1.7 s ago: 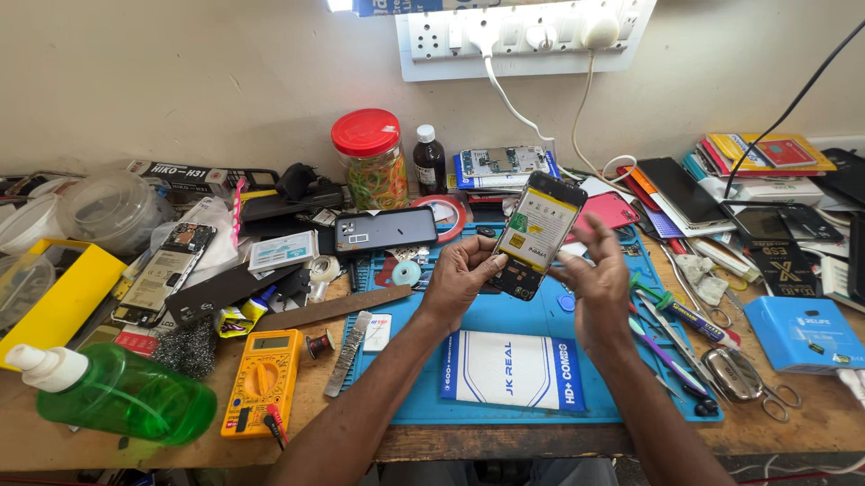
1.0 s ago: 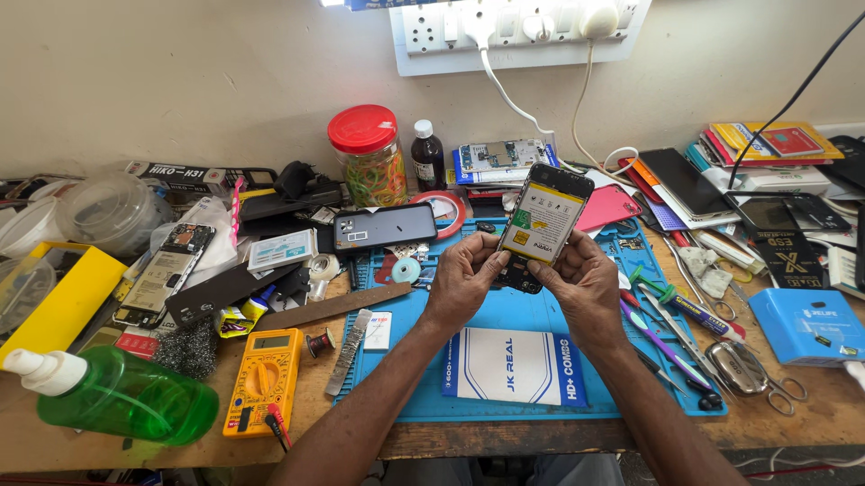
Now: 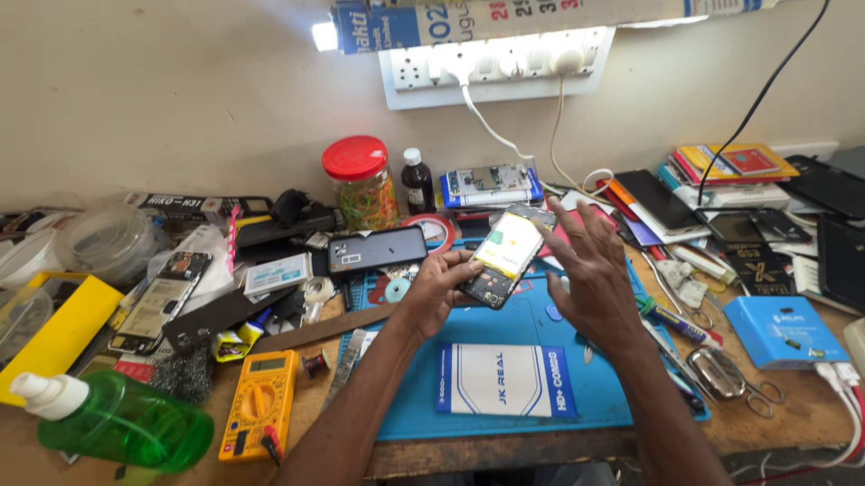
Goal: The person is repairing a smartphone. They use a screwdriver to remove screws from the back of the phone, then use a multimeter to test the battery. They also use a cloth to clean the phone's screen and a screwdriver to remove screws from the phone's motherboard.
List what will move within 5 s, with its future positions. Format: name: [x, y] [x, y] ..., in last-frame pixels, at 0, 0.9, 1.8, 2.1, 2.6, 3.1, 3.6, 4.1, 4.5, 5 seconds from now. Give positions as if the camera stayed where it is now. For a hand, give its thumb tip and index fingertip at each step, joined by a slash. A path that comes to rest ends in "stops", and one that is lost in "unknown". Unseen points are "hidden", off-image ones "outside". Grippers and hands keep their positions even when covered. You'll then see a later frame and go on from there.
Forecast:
black smartphone with exposed battery: [507, 254] [494, 253] [481, 254] [477, 254] [478, 255] [480, 255] [487, 261] [484, 259] [478, 256] [487, 260]
left hand: [478, 262]/[487, 259] [447, 243]/[500, 243] [441, 240]/[503, 238] [441, 242]/[498, 238] [441, 244]/[495, 236] [441, 246]/[487, 240] [451, 252]/[496, 248] [448, 247]/[499, 242] [442, 246]/[498, 240] [450, 249]/[500, 243]
right hand: [553, 275]/[541, 227] [523, 280]/[506, 267] [532, 277]/[543, 216] [511, 310]/[509, 258] [496, 328]/[491, 278] [487, 344]/[486, 295] [490, 327]/[491, 263] [501, 326]/[499, 273] [497, 328]/[497, 280] [492, 331]/[493, 270]

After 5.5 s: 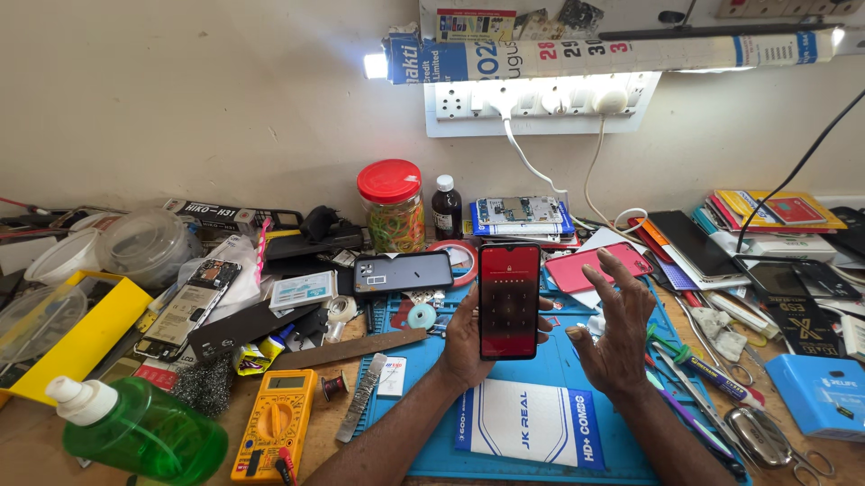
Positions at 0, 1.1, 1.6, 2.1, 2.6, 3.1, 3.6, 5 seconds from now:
left hand: [472, 282]/[533, 280] [482, 290]/[542, 294] [478, 288]/[531, 292] [473, 283]/[527, 283] [474, 282]/[530, 282] [479, 281]/[538, 279] [482, 285]/[540, 285] [471, 282]/[513, 278]
right hand: [570, 330]/[588, 269] [565, 315]/[548, 284] [543, 342]/[540, 282] [538, 352]/[537, 276] [549, 321]/[546, 273] [576, 303]/[593, 260] [572, 306]/[587, 263] [531, 339]/[535, 281]

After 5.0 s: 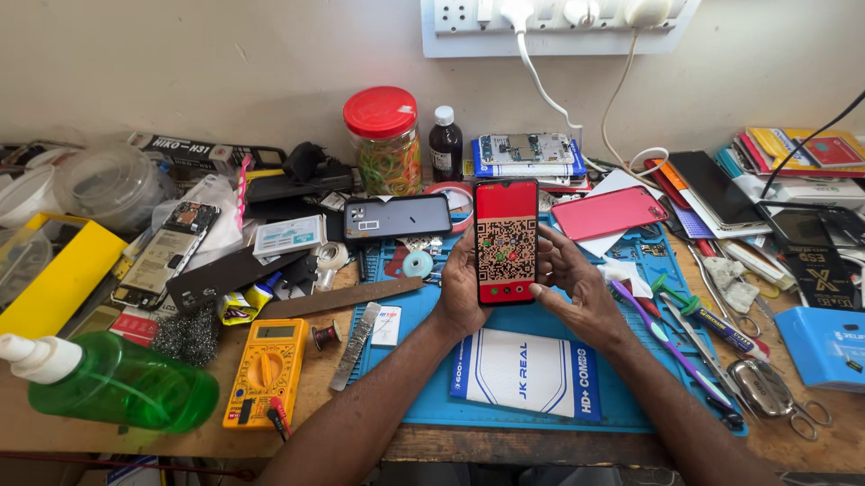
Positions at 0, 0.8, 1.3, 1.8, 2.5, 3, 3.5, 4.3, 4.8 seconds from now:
black smartphone with exposed battery: [506, 242] [507, 242] [517, 196] [502, 177] [502, 184] [505, 189] stops
left hand: [471, 230]/[517, 225] [469, 227]/[525, 226] [475, 176]/[545, 178] [464, 160]/[529, 157] [460, 173]/[526, 178] [465, 179]/[530, 181] [468, 180]/[523, 180] [472, 175]/[536, 176] [473, 177]/[524, 173]
right hand: [532, 289]/[539, 228] [563, 267]/[558, 218] [593, 184]/[558, 165] [546, 234]/[542, 185] [520, 252]/[545, 178] stops

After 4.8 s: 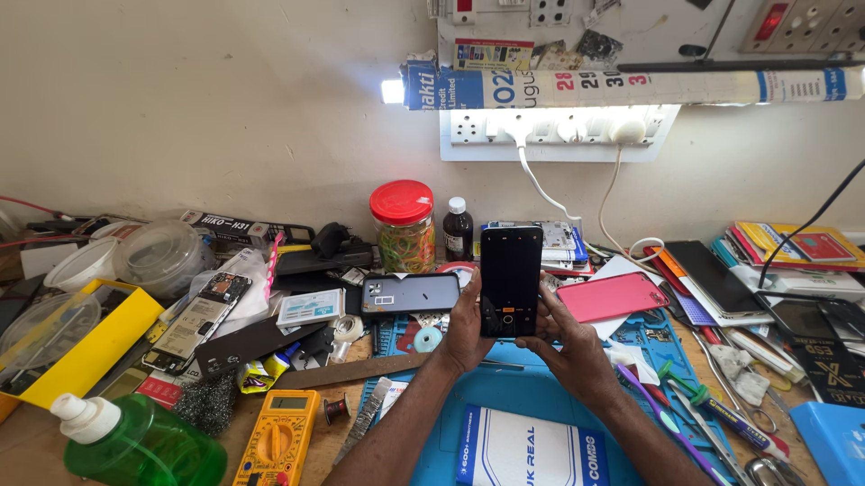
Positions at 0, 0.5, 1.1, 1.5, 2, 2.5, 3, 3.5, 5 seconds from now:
right hand: [524, 343]/[543, 279] [524, 346]/[543, 281] [525, 345]/[543, 280] [524, 345]/[542, 280] [525, 345]/[543, 279] [527, 342]/[550, 279] [527, 341]/[553, 278] [542, 338]/[542, 289] [542, 330]/[542, 298]

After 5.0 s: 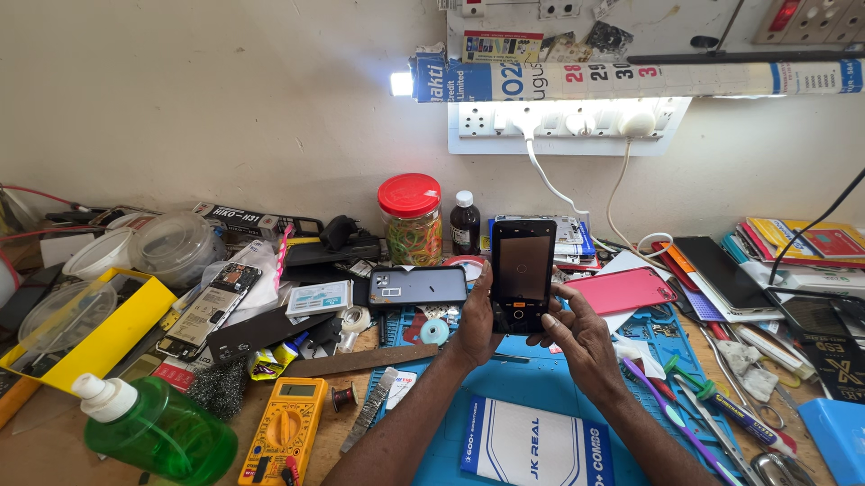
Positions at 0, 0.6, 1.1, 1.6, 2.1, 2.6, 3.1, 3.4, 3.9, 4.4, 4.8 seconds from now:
black smartphone with exposed battery: [520, 277] [523, 275] [523, 273] [521, 270] [522, 269] [520, 270] [488, 215] [455, 171] [475, 150] [493, 188] [498, 234]
left hand: [485, 265]/[527, 268] [485, 265]/[526, 269] [486, 266]/[521, 262] [486, 267]/[523, 262] [484, 266]/[525, 270] [483, 269]/[521, 265] [442, 217]/[503, 217] [399, 167]/[486, 165] [413, 144]/[510, 139] [434, 179]/[524, 181] [457, 230]/[512, 226]
right hand: [547, 321]/[548, 290] [550, 322]/[550, 288] [549, 320]/[550, 287] [530, 333]/[548, 276] [531, 333]/[548, 279] [528, 332]/[548, 280] [532, 323]/[559, 260] [529, 312]/[559, 247] [524, 302]/[557, 234] [527, 304]/[559, 237] [539, 304]/[563, 248]

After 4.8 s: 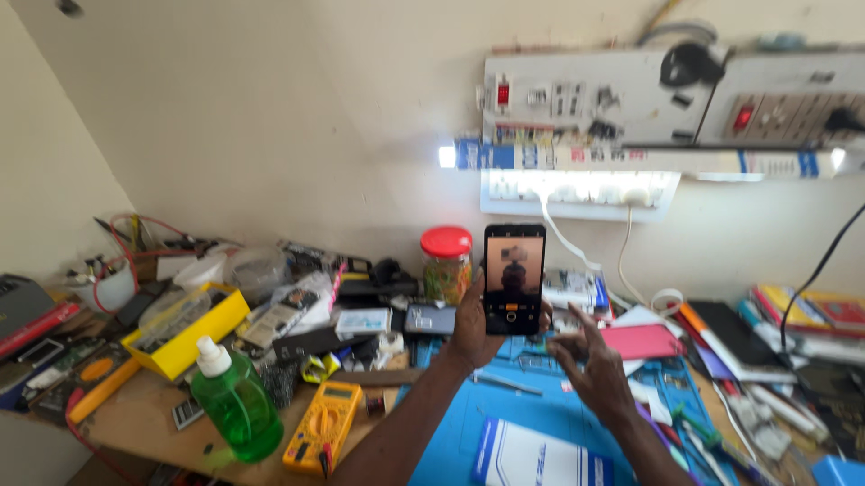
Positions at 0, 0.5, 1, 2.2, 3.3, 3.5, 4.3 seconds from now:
black smartphone with exposed battery: [514, 278] [527, 316] [531, 319] [544, 343] [515, 320] stops
left hand: [481, 272]/[526, 273] [494, 308]/[544, 318] [492, 311]/[549, 323] [505, 331]/[567, 342] [484, 313]/[525, 320] [484, 312]/[531, 326] [489, 313]/[536, 323]
right hand: [548, 344]/[571, 298] [565, 335]/[586, 298] [568, 332]/[586, 299] [599, 329]/[590, 302] [532, 377]/[548, 318] [532, 373]/[547, 318] [523, 377]/[550, 314]

